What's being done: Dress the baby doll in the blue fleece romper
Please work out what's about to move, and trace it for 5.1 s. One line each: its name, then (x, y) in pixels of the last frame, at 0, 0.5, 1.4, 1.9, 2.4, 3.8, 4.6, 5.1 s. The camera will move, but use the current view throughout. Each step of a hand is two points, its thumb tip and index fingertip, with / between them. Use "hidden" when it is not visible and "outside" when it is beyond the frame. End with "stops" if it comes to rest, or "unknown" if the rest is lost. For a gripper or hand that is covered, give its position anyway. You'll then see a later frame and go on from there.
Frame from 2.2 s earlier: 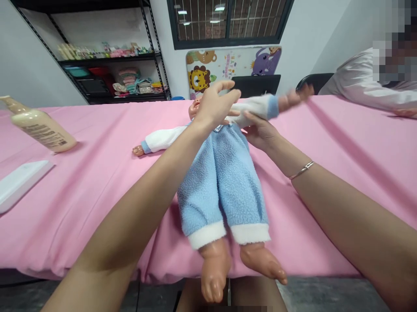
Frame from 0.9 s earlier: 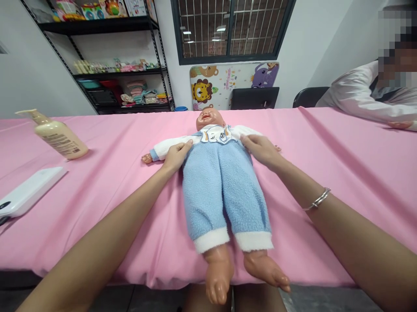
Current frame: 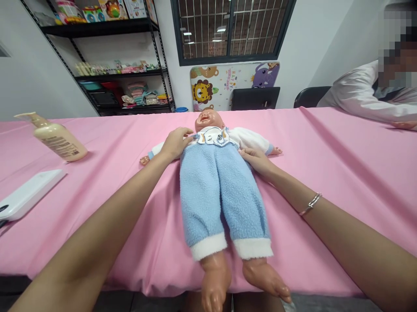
left hand: (192, 138)/(195, 137) (196, 134)/(199, 134) (190, 136)/(192, 136) (189, 137)/(190, 137) (184, 161)/(188, 158) (186, 159)/(185, 162) (189, 145)/(185, 150) (191, 147)/(188, 154)

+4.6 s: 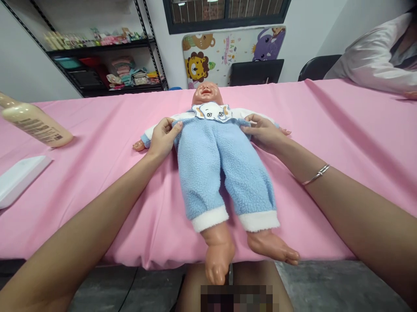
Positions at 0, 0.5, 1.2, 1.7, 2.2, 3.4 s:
blue fleece romper: (220, 161) (221, 161) (219, 156) (214, 154) (216, 156) (217, 158)
left hand: (181, 123)/(177, 129) (184, 125)/(181, 134) (191, 142)/(185, 126) (178, 138)/(179, 132) (177, 143)/(179, 137) (175, 128)/(174, 128)
right hand: (236, 128)/(245, 127) (236, 114)/(239, 122) (232, 130)/(230, 124) (237, 116)/(238, 116) (234, 116)/(238, 124) (237, 124)/(236, 124)

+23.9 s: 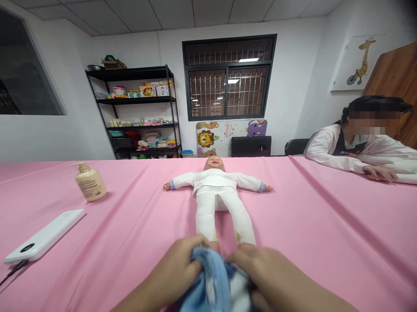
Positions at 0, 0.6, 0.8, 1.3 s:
blue fleece romper: (212, 284) (225, 250) (223, 259) (228, 258)
left hand: (204, 274)/(210, 278) (203, 203)/(205, 207) (208, 208)/(204, 218) (206, 197)/(212, 203)

